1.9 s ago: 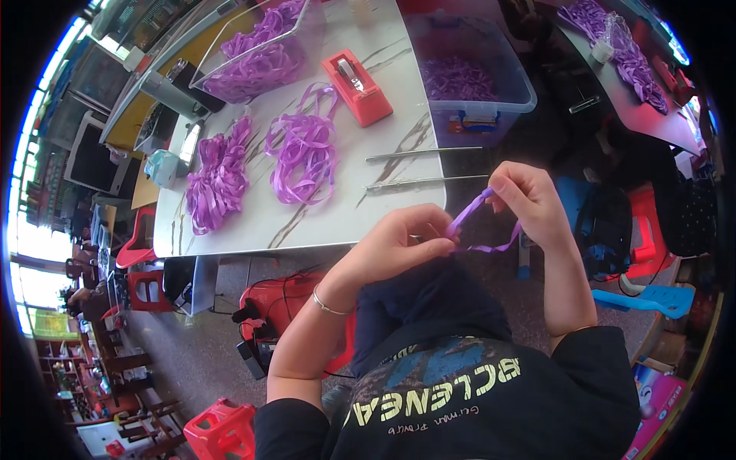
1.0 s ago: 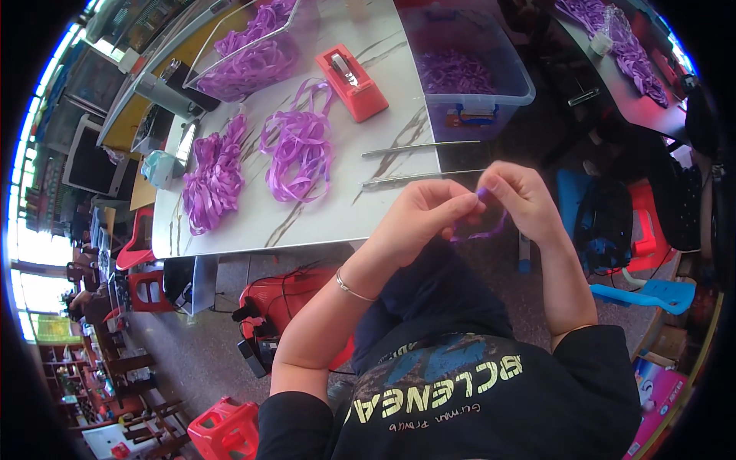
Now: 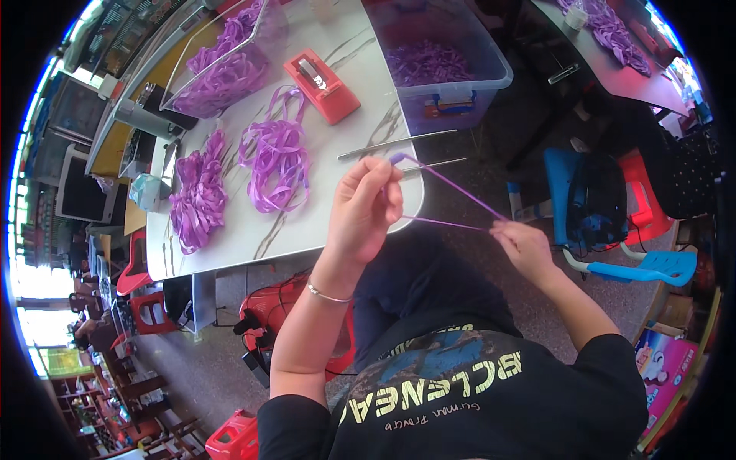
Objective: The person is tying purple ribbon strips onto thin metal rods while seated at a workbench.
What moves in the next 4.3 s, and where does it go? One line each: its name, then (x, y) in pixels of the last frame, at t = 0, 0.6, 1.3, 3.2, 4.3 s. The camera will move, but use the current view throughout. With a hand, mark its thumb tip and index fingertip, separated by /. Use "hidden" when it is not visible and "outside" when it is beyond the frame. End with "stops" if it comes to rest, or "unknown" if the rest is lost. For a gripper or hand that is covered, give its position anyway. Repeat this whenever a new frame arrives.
purple ribbon loop: (443, 184) (434, 236) (469, 200) (458, 215) (442, 91)
left hand: (379, 165)/(392, 178) (422, 219)/(420, 234) (438, 162)/(444, 160) (435, 131)/(427, 132) (427, 136)/(426, 137)
right hand: (499, 237)/(496, 234) (485, 194)/(475, 195) (487, 189)/(485, 200) (465, 297)/(461, 295) (451, 7)/(419, 20)

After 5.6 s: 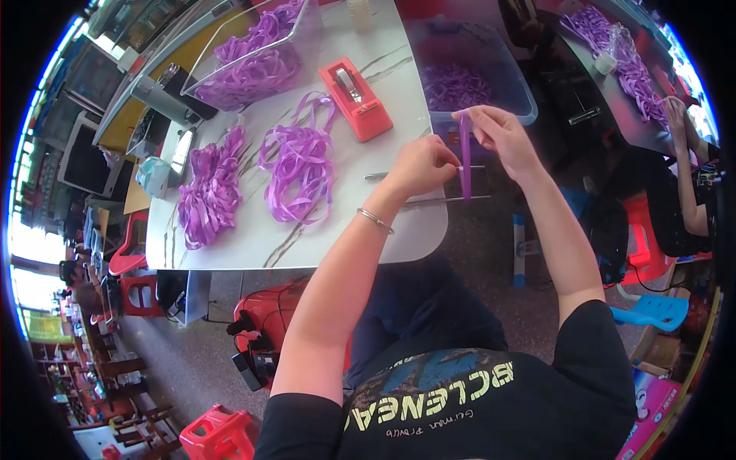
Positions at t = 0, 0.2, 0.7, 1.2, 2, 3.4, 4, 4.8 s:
purple ribbon loop: (466, 159) (459, 170) (461, 183) (462, 185) stops
left hand: (449, 170)/(453, 166) (444, 167)/(449, 163) (459, 165)/(450, 164) (456, 175)/(461, 173) (453, 206)/(462, 211) (459, 221)/(460, 210) (459, 221)/(464, 207) (456, 224)/(469, 210)
right hand: (473, 117)/(457, 121) (458, 136)/(445, 139) (464, 202)/(462, 204) (464, 202)/(459, 205) (488, 161)/(485, 174) (393, 115)/(405, 113) (462, 185)/(471, 180) (464, 181)/(445, 179)

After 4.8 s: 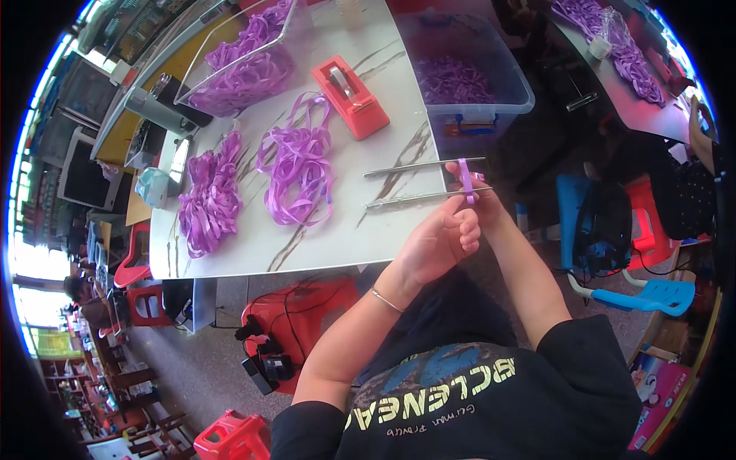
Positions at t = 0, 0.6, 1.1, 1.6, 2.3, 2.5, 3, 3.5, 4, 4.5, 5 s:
purple ribbon loop: (467, 181) (465, 181) (463, 181) (464, 182) (462, 174) (464, 180) (464, 181) (464, 181) (523, 176) (504, 92) (454, 93)
left hand: (459, 218)/(472, 203) (458, 218)/(472, 199) (459, 219)/(472, 198) (459, 219)/(474, 199) (458, 219)/(471, 199) (459, 219)/(472, 200) (459, 218)/(469, 202) (455, 208)/(472, 202) (458, 213)/(480, 199) (406, 217)/(415, 193) (403, 224)/(412, 207)
right hand: (465, 174)/(447, 172) (466, 174)/(457, 181) (471, 169)/(462, 180) (463, 178)/(454, 187) (462, 175)/(479, 182) (469, 173)/(474, 174) (453, 187)/(446, 186) (461, 165)/(451, 175) (520, 165)/(511, 170) (502, 92)/(497, 87) (452, 89)/(458, 87)

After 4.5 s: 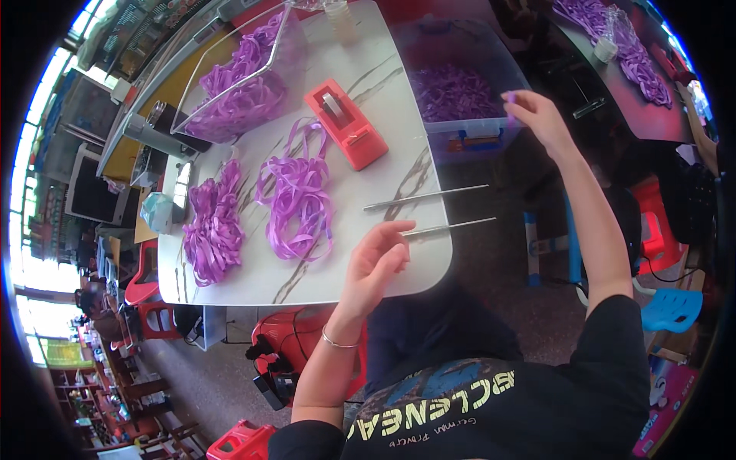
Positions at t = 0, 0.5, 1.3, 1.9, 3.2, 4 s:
purple ribbon loop: (511, 107) (459, 104) hidden hidden hidden hidden
purple ribbon loop: hidden hidden hidden (306, 217) (454, 326) (460, 278)
left hand: (407, 253)/(417, 227) (405, 259)/(414, 241) (372, 252)/(379, 252) (336, 242)/(325, 236) (433, 285)/(437, 286) (438, 291)/(446, 272)
right hand: (508, 108)/(503, 102) (457, 101)/(462, 98) (409, 244)/(413, 245) (396, 264)/(400, 258) (465, 287)/(453, 238) (484, 254)/(479, 241)

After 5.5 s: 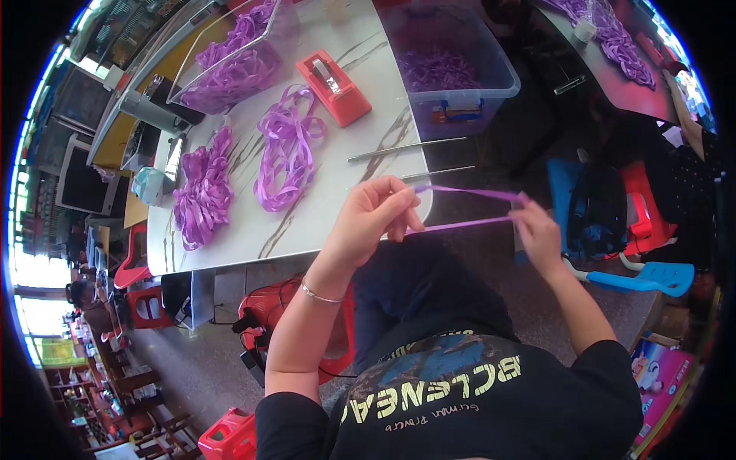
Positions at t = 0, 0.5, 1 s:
purple ribbon loop: (469, 205) (477, 202) (445, 229)
left hand: (410, 192)/(415, 205) (404, 213)/(404, 227) (433, 206)/(430, 218)
right hand: (519, 219)/(517, 211) (537, 186)/(540, 158) (488, 204)/(479, 185)

